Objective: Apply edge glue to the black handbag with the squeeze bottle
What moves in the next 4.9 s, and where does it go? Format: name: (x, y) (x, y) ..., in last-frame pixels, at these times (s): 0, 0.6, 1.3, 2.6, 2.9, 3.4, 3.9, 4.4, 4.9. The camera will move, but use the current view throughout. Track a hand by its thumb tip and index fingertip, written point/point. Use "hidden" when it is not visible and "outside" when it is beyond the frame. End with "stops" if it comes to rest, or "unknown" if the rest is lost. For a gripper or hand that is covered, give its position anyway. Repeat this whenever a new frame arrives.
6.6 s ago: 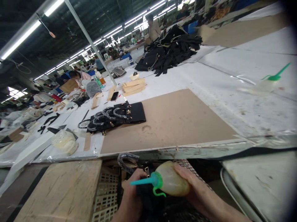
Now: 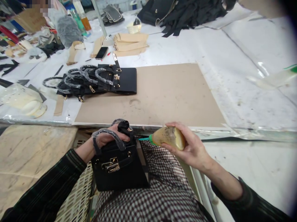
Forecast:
black handbag with plastic-wrapped handles: (120, 162) (120, 163) (120, 163) (120, 164) (121, 164) (120, 165) (120, 167) (114, 167) (121, 167)
yellowish glue squeeze bottle with green nozzle: (166, 138) (165, 142) (167, 146) (164, 160) (169, 153) (167, 159) (165, 163) (190, 153) (167, 144)
left hand: (129, 141)/(132, 135) (130, 141)/(132, 135) (130, 142)/(132, 135) (130, 143)/(132, 135) (131, 142)/(132, 135) (131, 143)/(133, 136) (132, 144)/(133, 136) (115, 163)/(114, 158) (121, 165)/(118, 165)
right hand: (164, 144)/(167, 126) (163, 148)/(165, 130) (164, 152)/(167, 133) (160, 167)/(159, 149) (164, 158)/(168, 140) (166, 164)/(165, 146) (161, 169)/(159, 151) (191, 154)/(191, 139) (163, 147)/(168, 133)

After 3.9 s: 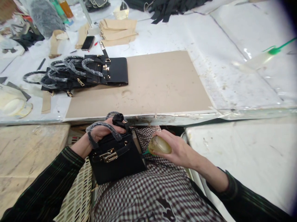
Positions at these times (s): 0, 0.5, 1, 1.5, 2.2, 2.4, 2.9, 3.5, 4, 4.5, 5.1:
black handbag with plastic-wrapped handles: (116, 155) (108, 153) (116, 154) (116, 151) (118, 154) (118, 155) (118, 156) (118, 155) (119, 155) (120, 154) (120, 150)
yellowish glue squeeze bottle with green nozzle: (158, 146) (180, 134) (159, 129) (155, 130) (161, 132) (158, 135) (161, 134) (159, 140) (159, 150) (161, 151) (161, 142)
left hand: (126, 133)/(127, 126) (109, 149)/(108, 145) (116, 152)/(113, 153) (117, 152)/(114, 152) (117, 156)/(114, 159) (118, 158)/(114, 162) (118, 159)/(114, 163) (119, 159)/(115, 160) (119, 160)/(115, 160) (120, 158)/(115, 159) (120, 155)/(115, 153)
right hand: (155, 152)/(152, 136) (180, 134)/(181, 121) (155, 132)/(160, 119) (151, 132)/(153, 120) (157, 131)/(162, 122) (154, 136)/(158, 125) (157, 132)/(161, 124) (156, 136)/(156, 131) (157, 147)/(155, 139) (160, 148)/(158, 138) (158, 142)/(161, 131)

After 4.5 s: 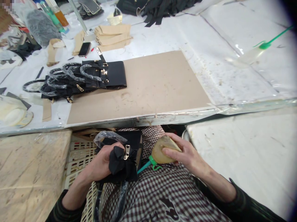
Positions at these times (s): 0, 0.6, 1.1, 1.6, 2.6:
black handbag with plastic-wrapped handles: (123, 157) (123, 152) (125, 155) (124, 158) (107, 165)
yellowish glue squeeze bottle with green nozzle: (164, 150) (164, 141) (167, 145) (173, 169) (188, 170)
left hand: (124, 160)/(119, 162) (124, 157)/(119, 156) (126, 157)/(121, 158) (125, 158)/(122, 162) (78, 168)/(80, 160)
right hand: (163, 148)/(160, 138) (160, 141)/(163, 131) (165, 144)/(166, 135) (165, 170)/(168, 150) (191, 152)/(169, 168)

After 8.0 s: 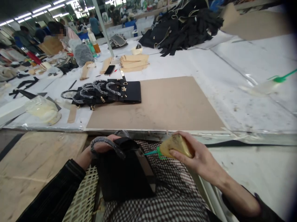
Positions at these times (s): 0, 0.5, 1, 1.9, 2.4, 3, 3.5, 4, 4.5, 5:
black handbag with plastic-wrapped handles: (124, 171) (125, 171) (125, 173) (125, 175) (125, 175) (126, 179) (128, 168) (133, 182) (133, 187) (134, 192)
yellowish glue squeeze bottle with green nozzle: (175, 147) (169, 146) (172, 157) (171, 161) (175, 163) (175, 168) (184, 153) (176, 158) (176, 162) (177, 165)
left hand: (123, 150)/(125, 149) (123, 148)/(127, 148) (124, 148)/(128, 149) (124, 151)/(127, 151) (125, 150)/(129, 150) (130, 161)/(134, 159) (119, 164)/(123, 171) (122, 182)/(131, 187) (122, 186)/(131, 191) (121, 195)/(133, 199)
right hand: (171, 149)/(173, 136) (166, 151)/(168, 134) (167, 162)/(167, 145) (166, 167)/(166, 149) (169, 167)/(170, 150) (170, 170)/(168, 157) (180, 152)/(182, 144) (172, 160)/(174, 148) (172, 164)/(172, 151) (174, 163)/(175, 157)

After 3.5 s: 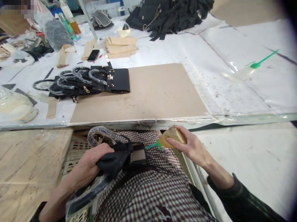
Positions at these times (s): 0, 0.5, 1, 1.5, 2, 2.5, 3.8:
black handbag with plastic-wrapped handles: (117, 159) (122, 172) (123, 175) (124, 181) stops
yellowish glue squeeze bottle with green nozzle: (171, 138) (163, 144) (164, 148) (165, 150) (169, 151) (170, 161) (180, 172)
left hand: (107, 156)/(112, 163) (111, 173)/(120, 176) (111, 177)/(120, 180) (110, 185)/(122, 187) (111, 185)/(123, 186) (112, 183)/(123, 185) (111, 181)/(122, 183)
right hand: (167, 138)/(170, 131) (160, 146)/(162, 135) (160, 149)/(160, 138) (161, 149)/(163, 143) (165, 147)/(167, 147) (168, 156)/(166, 158) (173, 172)/(173, 157)

